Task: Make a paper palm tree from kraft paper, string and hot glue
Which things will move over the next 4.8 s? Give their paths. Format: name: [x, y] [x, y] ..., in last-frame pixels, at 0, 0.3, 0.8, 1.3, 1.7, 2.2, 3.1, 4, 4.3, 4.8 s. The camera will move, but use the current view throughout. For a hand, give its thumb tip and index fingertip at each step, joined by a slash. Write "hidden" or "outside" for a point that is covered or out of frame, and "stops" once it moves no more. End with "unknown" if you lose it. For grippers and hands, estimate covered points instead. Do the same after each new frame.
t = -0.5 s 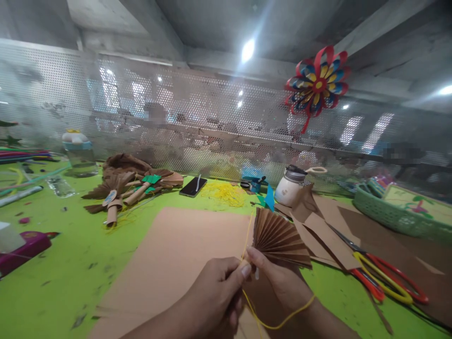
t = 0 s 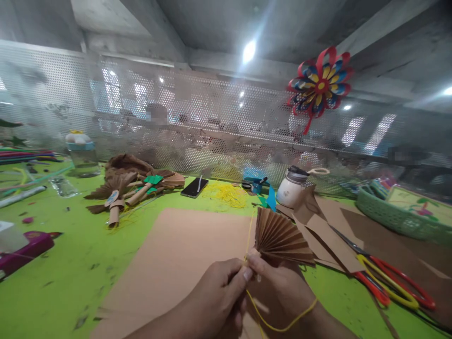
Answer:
pleated paper palm with tube trunk and yellow string: [262, 249] [261, 247] [261, 248] [254, 259] [260, 257] [218, 209] [215, 211] [223, 214] [223, 219] [215, 210]
left hand: [253, 267]/[254, 290] [253, 267]/[254, 293] [254, 267]/[256, 295] [247, 272]/[259, 292] [255, 289]/[265, 302] [225, 229]/[231, 225] [225, 226]/[217, 228] [228, 235]/[227, 233] [230, 235]/[230, 240] [217, 226]/[217, 227]
right hand: [250, 256]/[249, 257] [250, 253]/[248, 260] [249, 255]/[250, 259] [257, 249]/[252, 255] [266, 243]/[257, 243] [243, 261]/[227, 258] [240, 289]/[238, 303] [252, 257]/[252, 270] [259, 247]/[266, 269] [265, 232]/[263, 243]

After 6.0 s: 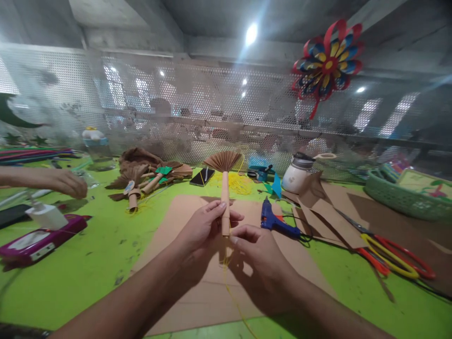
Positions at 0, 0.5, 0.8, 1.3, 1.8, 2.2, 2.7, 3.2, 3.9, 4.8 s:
pleated paper palm with tube trunk and yellow string: [225, 191] [214, 190] [212, 189] [214, 191] [215, 188] [213, 189] [212, 188] [215, 190] [223, 189] [222, 194]
left hand: [227, 205]/[231, 211] [220, 200]/[221, 205] [219, 200]/[220, 203] [223, 200]/[222, 204] [220, 201]/[223, 203] [218, 202]/[221, 205] [216, 201]/[218, 204] [218, 201]/[221, 204] [229, 205]/[229, 211] [226, 208]/[227, 216]
right hand: [229, 238]/[229, 239] [235, 241]/[240, 245] [231, 239]/[235, 244] [220, 243]/[219, 232] [218, 251]/[215, 267] [212, 262]/[215, 283] [206, 296]/[216, 316] [228, 265]/[236, 280] [220, 253]/[228, 271] [221, 261]/[228, 278]

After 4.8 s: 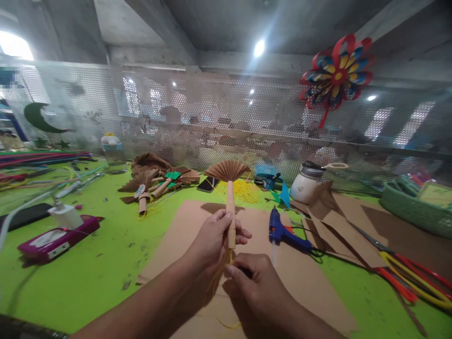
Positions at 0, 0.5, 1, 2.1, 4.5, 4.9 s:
pleated paper palm with tube trunk and yellow string: [231, 201] [228, 201] [223, 200] [215, 203] [210, 212] [214, 214]
left hand: [234, 215]/[236, 223] [233, 213]/[232, 220] [225, 208]/[226, 214] [218, 201]/[220, 203] [216, 213]/[214, 221] [218, 217]/[215, 226]
right hand: [229, 271]/[236, 289] [226, 286]/[239, 306] [226, 301]/[238, 320] [224, 323]/[243, 336] [258, 233]/[259, 242] [239, 202]/[239, 207]

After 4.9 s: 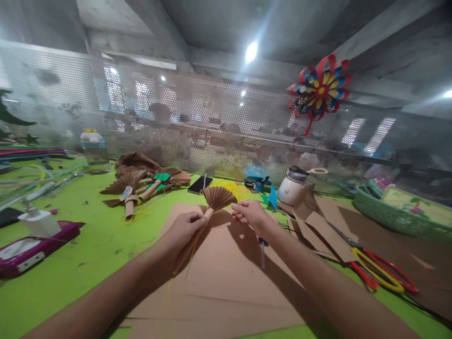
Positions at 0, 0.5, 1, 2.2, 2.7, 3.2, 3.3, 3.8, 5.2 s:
pleated paper palm with tube trunk and yellow string: [206, 218] [208, 220] [206, 222] [207, 228] [206, 229] [207, 228] [207, 227] [206, 229] hidden
left hand: [211, 221]/[207, 230] [212, 223]/[210, 229] [210, 224]/[208, 232] [208, 230]/[209, 238] stops
right hand: [230, 206]/[230, 210] [234, 205]/[234, 206] [243, 207]/[237, 202] [249, 217]/[240, 220] [251, 219]/[238, 216] [243, 220]/[240, 216] [243, 219]/[240, 215] [244, 215]/[241, 217] [251, 230]/[242, 230]

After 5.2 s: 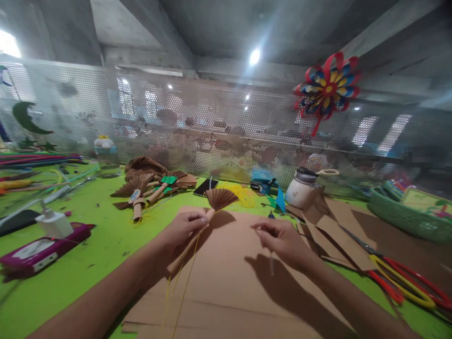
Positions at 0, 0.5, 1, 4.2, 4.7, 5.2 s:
long brown kraft paper sheet: [410, 256] [410, 256] [410, 256] [445, 261] [414, 224] [337, 222]
right hand: [259, 233]/[250, 233] outside [264, 242]/[263, 251] outside outside [437, 249]/[421, 248]

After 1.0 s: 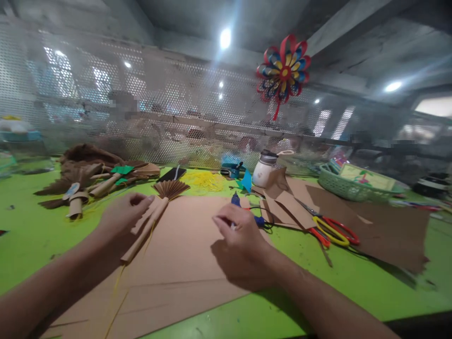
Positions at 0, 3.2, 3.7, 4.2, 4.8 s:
long brown kraft paper sheet: [364, 222] [360, 216] [343, 191] [285, 194] [236, 252]
left hand: [153, 194]/[149, 202] [211, 234]/[207, 242] [212, 235]/[207, 244] [210, 212]/[212, 222] [189, 206]/[190, 197]
right hand: [219, 222]/[217, 230] [380, 213]/[386, 210] [367, 199]/[371, 196] [344, 202]/[337, 205] [285, 229]/[282, 234]

